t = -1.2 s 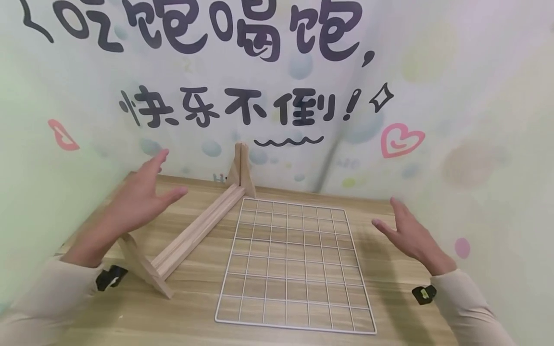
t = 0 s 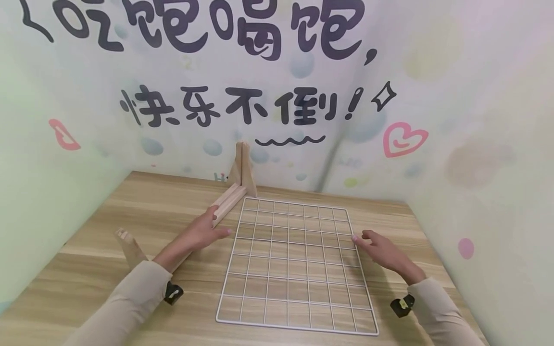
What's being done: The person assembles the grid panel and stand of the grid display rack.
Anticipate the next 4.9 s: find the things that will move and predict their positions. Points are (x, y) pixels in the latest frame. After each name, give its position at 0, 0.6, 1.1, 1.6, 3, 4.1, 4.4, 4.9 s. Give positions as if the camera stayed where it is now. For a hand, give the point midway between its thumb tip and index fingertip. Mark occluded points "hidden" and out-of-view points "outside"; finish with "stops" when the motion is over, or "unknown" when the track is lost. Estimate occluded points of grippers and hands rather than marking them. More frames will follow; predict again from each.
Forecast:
white wire grid panel: (297, 259) (297, 259) (297, 259) (294, 258) (297, 246) (300, 220) (300, 213) (301, 204)
left hand: (224, 217) (229, 222) (235, 228) (233, 241) (238, 221) (237, 197) (235, 193) (234, 188)
right hand: (356, 235) (352, 241) (349, 250) (349, 252) (354, 235) (360, 214) (360, 209) (363, 204)

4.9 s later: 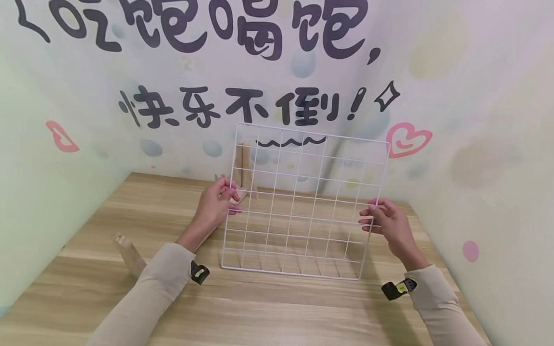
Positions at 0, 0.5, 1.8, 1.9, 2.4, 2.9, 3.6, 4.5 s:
white wire grid panel: (302, 207) (305, 196) (311, 186) (312, 186) (312, 186) (313, 183) (313, 180) (320, 182)
left hand: (234, 190) (236, 185) (251, 178) (249, 178) (246, 176) (245, 174) (244, 172) (248, 173)
right hand: (365, 206) (373, 201) (382, 194) (382, 194) (384, 192) (385, 189) (374, 185) (312, 194)

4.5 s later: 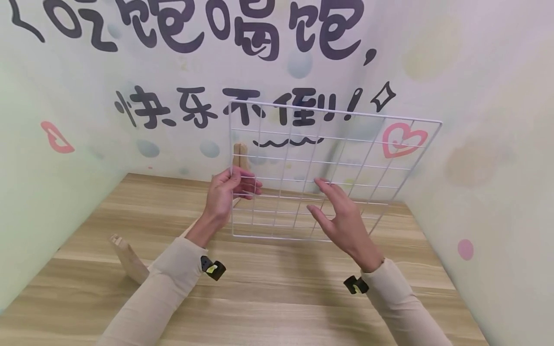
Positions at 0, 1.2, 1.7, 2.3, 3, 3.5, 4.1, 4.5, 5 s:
white wire grid panel: (317, 182) (325, 180) (335, 181) (337, 181) stops
wooden slotted stand: (198, 231) (198, 231) (198, 231) (198, 231) (198, 231) (199, 229) (202, 229) (206, 228) (215, 228)
left hand: (246, 174) (257, 173) (232, 177) (120, 189) (124, 262) (140, 266) (144, 261) (148, 258) (158, 251)
right hand: (310, 194) (313, 184) (321, 183) (323, 183) (323, 184) (324, 185) (327, 183) stops

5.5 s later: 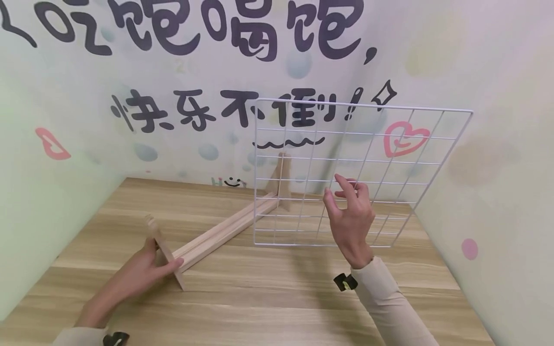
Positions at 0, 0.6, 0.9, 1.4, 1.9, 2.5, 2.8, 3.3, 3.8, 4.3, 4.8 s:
white wire grid panel: (344, 181) (348, 180) (350, 178) (349, 176) (346, 174) (345, 167) (346, 164) (339, 157) (328, 141) (323, 126) (317, 111)
wooden slotted stand: (228, 229) (246, 224) (253, 222) (261, 221) (267, 220) (273, 220) (278, 220) (282, 221) (285, 223) stops
left hand: (171, 245) (188, 233) (196, 229) (204, 221) unknown
right hand: (331, 183) (335, 181) (337, 179) (337, 176) (334, 175) (335, 168) (335, 165) (329, 157) (318, 141) (313, 126) (306, 111)

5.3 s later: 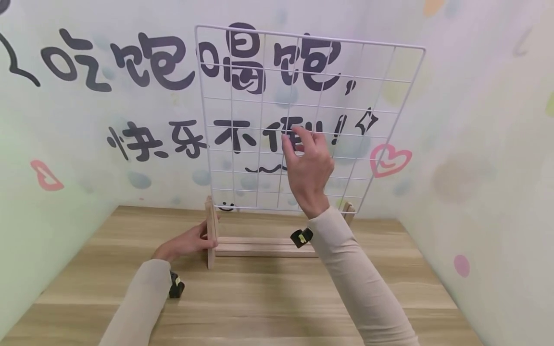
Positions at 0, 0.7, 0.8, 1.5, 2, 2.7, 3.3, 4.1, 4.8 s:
white wire grid panel: (298, 130) (296, 127) (296, 126) (295, 128) (298, 127) (295, 128) (294, 128) (291, 138) (289, 147)
right hand: (287, 131) (284, 127) (284, 126) (283, 127) (285, 126) (283, 127) (282, 127) (281, 137) (281, 146)

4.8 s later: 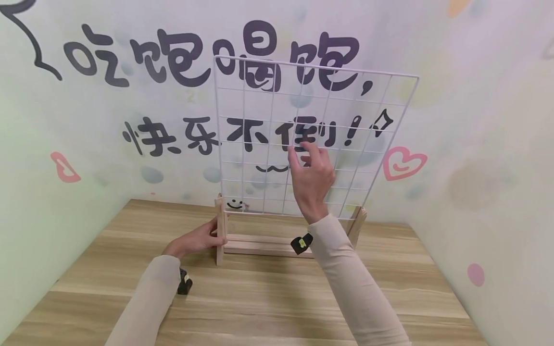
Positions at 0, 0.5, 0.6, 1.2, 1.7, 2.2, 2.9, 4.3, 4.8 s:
white wire grid panel: (303, 146) (302, 150) (301, 150) (299, 153) (298, 154) (296, 156) (298, 162) (296, 173) (298, 178)
left hand: (225, 225) (225, 226) (225, 226) (226, 223) (223, 154) (227, 151) (229, 154) (230, 164) (232, 170)
right hand: (295, 145) (294, 147) (293, 148) (292, 151) (290, 153) (291, 156) (383, 149) (371, 171) (369, 178)

